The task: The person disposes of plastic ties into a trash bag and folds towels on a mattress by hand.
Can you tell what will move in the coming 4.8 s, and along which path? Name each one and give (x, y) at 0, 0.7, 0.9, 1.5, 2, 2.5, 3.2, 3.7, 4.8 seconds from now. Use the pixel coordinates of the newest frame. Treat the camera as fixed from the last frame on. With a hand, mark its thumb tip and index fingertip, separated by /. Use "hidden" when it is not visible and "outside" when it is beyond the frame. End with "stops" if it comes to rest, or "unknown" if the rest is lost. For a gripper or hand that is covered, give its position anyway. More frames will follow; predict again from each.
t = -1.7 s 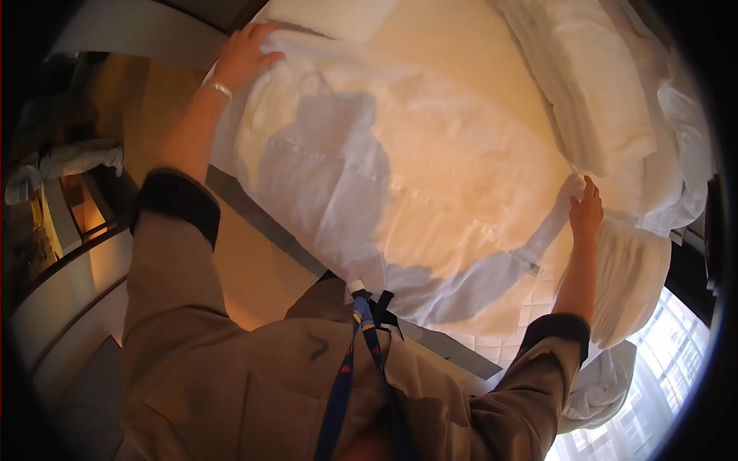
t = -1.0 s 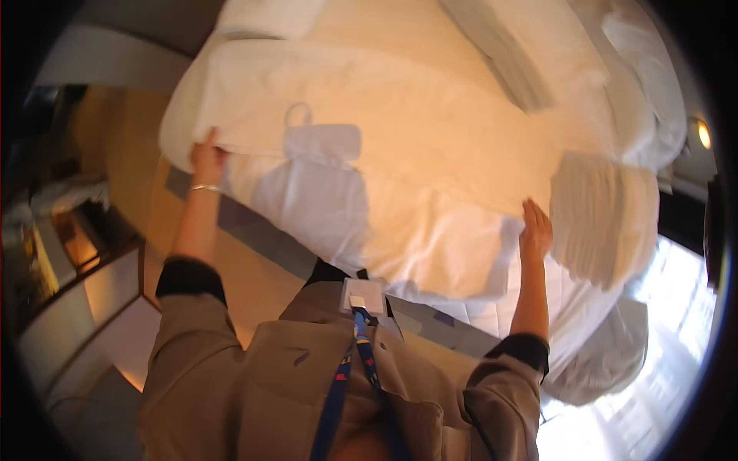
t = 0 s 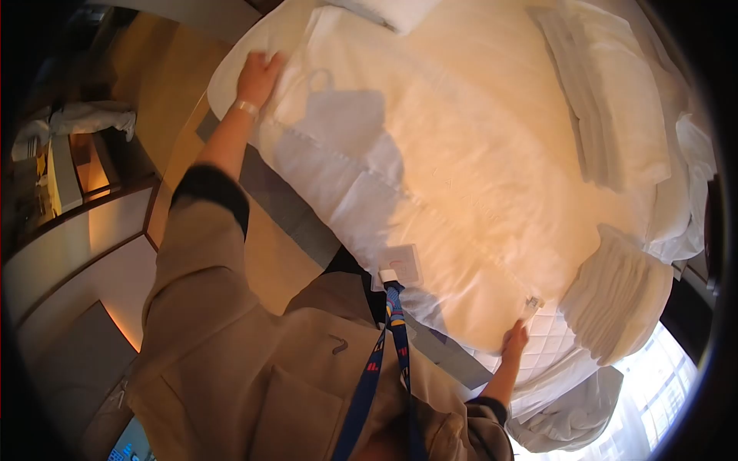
white bath towel: (409, 196) (399, 244) (390, 256) (442, 213) (421, 169) (404, 162) (506, 226) (527, 269) (496, 252)
left hand: (282, 57)/(263, 57) (280, 185)/(297, 178) (240, 228)/(240, 236) (315, 35)/(309, 46) (319, 116)/(316, 82) (288, 89)/(282, 101) (399, 166)/(411, 113) (426, 185)/(426, 151) (472, 275)/(485, 266)
right hand: (518, 321)/(512, 318) (492, 374)/(489, 370) (483, 381)/(478, 378) (586, 300)/(580, 307) (557, 275)/(570, 269) (412, 162)/(436, 128) (394, 144)/(395, 125) (553, 287)/(565, 288) (518, 233)/(529, 196)

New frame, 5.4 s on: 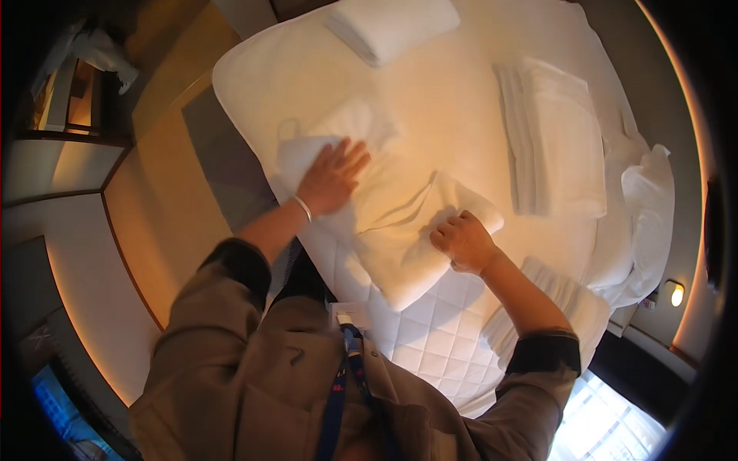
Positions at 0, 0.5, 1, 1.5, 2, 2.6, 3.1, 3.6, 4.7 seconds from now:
white bath towel: (386, 202) (339, 167) (356, 181) (356, 155) (315, 118) (296, 69) (290, 64) stops
white bath towel: (565, 138) (565, 138) (565, 138) (565, 138) (565, 138) (565, 138) (570, 155) (572, 182) (435, 205)
left hand: (355, 181)/(368, 156) (315, 208)/(323, 192) (329, 160)/(315, 117) (324, 142)/(312, 120) (270, 108)/(267, 93) (276, 57)/(275, 32) (426, 289)/(431, 280) (420, 247)/(419, 238) (455, 174)/(458, 137)
right hand: (452, 244)/(436, 233) (326, 111)/(325, 116) (306, 71)/(293, 44) (385, 142)/(417, 123) (338, 126)/(357, 122) (500, 267)/(516, 252) (560, 210)/(550, 209) (542, 215)/(534, 214) (478, 270)/(482, 262)

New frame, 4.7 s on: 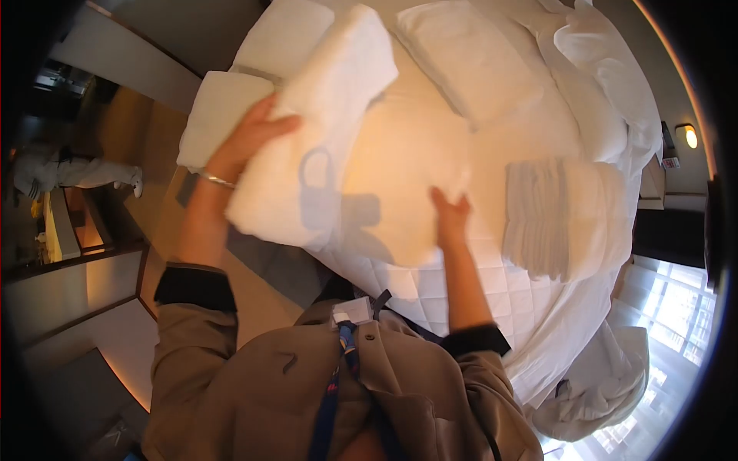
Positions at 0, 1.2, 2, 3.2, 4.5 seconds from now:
white bath towel: (352, 156) (406, 196) (414, 223) (421, 231) (416, 252)
stack of small white towels: (565, 217) (566, 216) (589, 167) stops
left hand: (302, 120)/(309, 98) (533, 212)/(508, 188) (348, 219)/(346, 185) (362, 123)/(376, 112) (280, 238)/(290, 237)
right hand: (434, 192)/(439, 185) (513, 246)/(523, 244) (474, 249)/(478, 241) (528, 263)/(537, 246) (465, 364)/(468, 360)

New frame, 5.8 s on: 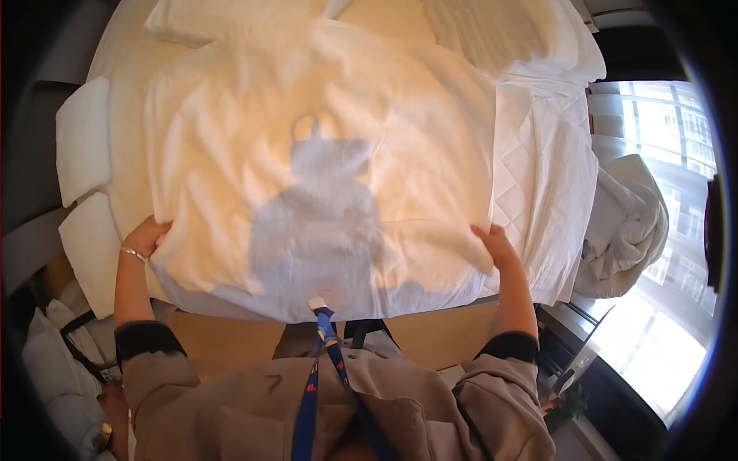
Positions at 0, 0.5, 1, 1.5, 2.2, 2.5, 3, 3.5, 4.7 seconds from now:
white bath towel: (323, 179) (318, 197) (327, 195) (353, 214) (333, 207) (295, 249) outside (321, 291) (313, 239)
left hand: (173, 212)/(178, 212) (163, 127)/(167, 131) (187, 130)/(181, 134) (228, 236)/(233, 225) (182, 151)/(179, 153) (59, 226)/(62, 207) unknown
right hand: (473, 229)/(472, 229) (487, 136)/(493, 140) (511, 143)/(518, 143) (520, 148)/(525, 135) (531, 140)/(529, 140) (644, 177)/(647, 168) unknown

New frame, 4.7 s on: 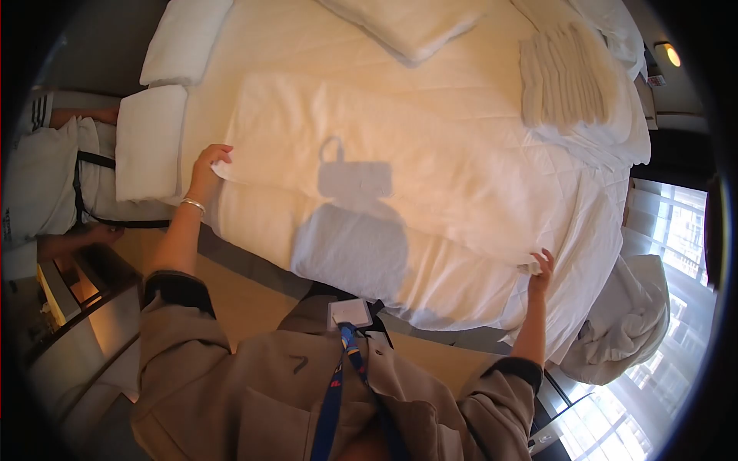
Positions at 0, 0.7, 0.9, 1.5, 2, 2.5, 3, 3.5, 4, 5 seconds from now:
white bath towel: (375, 202) (379, 199) (385, 196) (379, 183) (367, 217) (401, 219) (392, 233) (390, 148) (366, 135) (444, 170)
left hand: (224, 160)/(227, 162) (230, 121)/(230, 124) (245, 79)/(241, 90) (263, 65)/(253, 64) (218, 227)/(222, 223) (198, 229)/(197, 225) (192, 239)/(194, 241) (215, 53)/(217, 60) (241, 94)/(231, 104) (389, 134)/(375, 100)
right hand: (535, 263)/(534, 253) (546, 244)/(549, 235) (551, 199)/(552, 201) (552, 174)/(560, 179) (501, 311)/(501, 306) (497, 310)/(501, 303) (499, 335)/(496, 334) (584, 192)/(580, 200) (534, 190)/(554, 183) (461, 215)/(457, 207)

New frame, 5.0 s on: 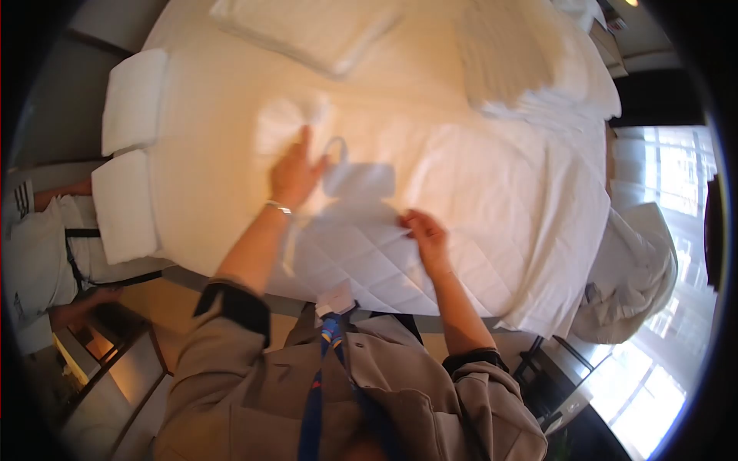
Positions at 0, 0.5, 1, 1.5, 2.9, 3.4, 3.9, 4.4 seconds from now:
white bath towel: (386, 179) (402, 173) (356, 164) (349, 171) (268, 165) (279, 164) (286, 190) (205, 328)
left hand: (325, 157)/(304, 128) (429, 156)/(427, 129) (424, 228)/(422, 215) (399, 208)/(397, 181) (258, 173)/(273, 147) (260, 159)/(236, 149) (291, 218)/(274, 187) (223, 341)/(205, 326)
right hand: (413, 220)/(409, 212) (513, 177)/(506, 172) (378, 159)/(389, 160) (403, 135)/(392, 125) (239, 132)/(237, 137) (258, 127)/(245, 123) (302, 171)/(274, 177) (185, 312)/(171, 307)

